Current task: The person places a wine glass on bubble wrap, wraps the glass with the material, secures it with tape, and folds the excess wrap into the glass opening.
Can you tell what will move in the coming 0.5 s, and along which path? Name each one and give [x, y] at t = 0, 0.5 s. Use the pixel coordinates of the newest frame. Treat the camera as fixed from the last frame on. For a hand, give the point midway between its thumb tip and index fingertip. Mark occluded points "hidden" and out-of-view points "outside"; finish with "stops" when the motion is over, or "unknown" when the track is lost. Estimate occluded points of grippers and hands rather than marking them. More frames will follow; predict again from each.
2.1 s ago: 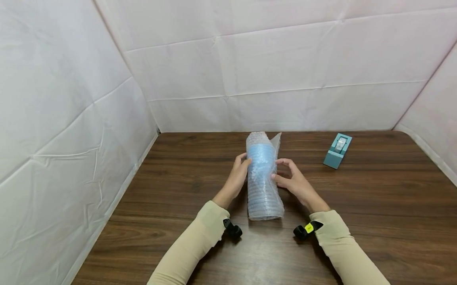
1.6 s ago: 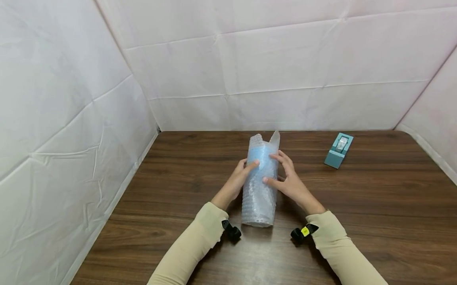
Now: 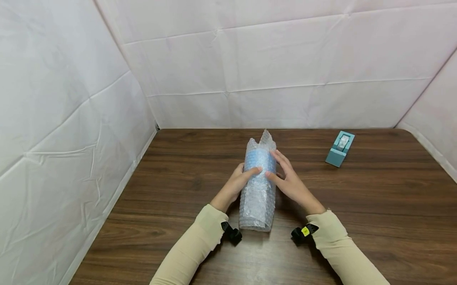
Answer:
right hand: [269, 160] [287, 153]

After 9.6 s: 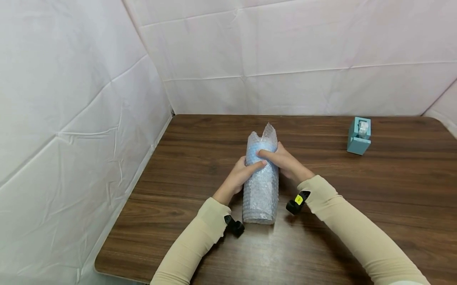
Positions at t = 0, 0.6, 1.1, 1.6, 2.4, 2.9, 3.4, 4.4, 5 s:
blue wine glass in bubble wrap: [261, 177] [264, 177] [267, 172] [271, 165] [279, 151] [280, 153] [278, 153] [276, 152] [274, 154]
left hand: [260, 157] [261, 157] [265, 152] [269, 146] [275, 143] [273, 148] stops
right hand: [267, 147] [263, 150] [267, 143] [276, 133] [284, 134] [284, 140] [286, 139] [286, 150] [283, 152]

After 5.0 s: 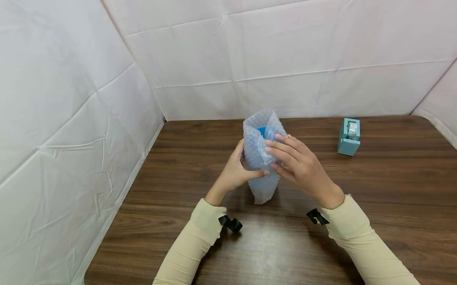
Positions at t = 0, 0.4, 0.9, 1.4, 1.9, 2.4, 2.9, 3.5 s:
right hand: [271, 156] [270, 158] [273, 163] [275, 156] [274, 153] [273, 157] [275, 157] [278, 148]

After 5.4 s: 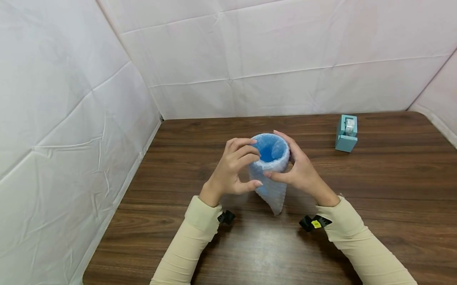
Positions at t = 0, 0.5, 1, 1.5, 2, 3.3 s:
blue wine glass in bubble wrap: [270, 169] [270, 169] [272, 165] [271, 162] [266, 143] [262, 130]
left hand: [262, 171] [256, 152] [266, 156] [266, 153] [262, 134] [257, 121]
right hand: [271, 152] [273, 150] [276, 147] [274, 146] [273, 127] [265, 114]

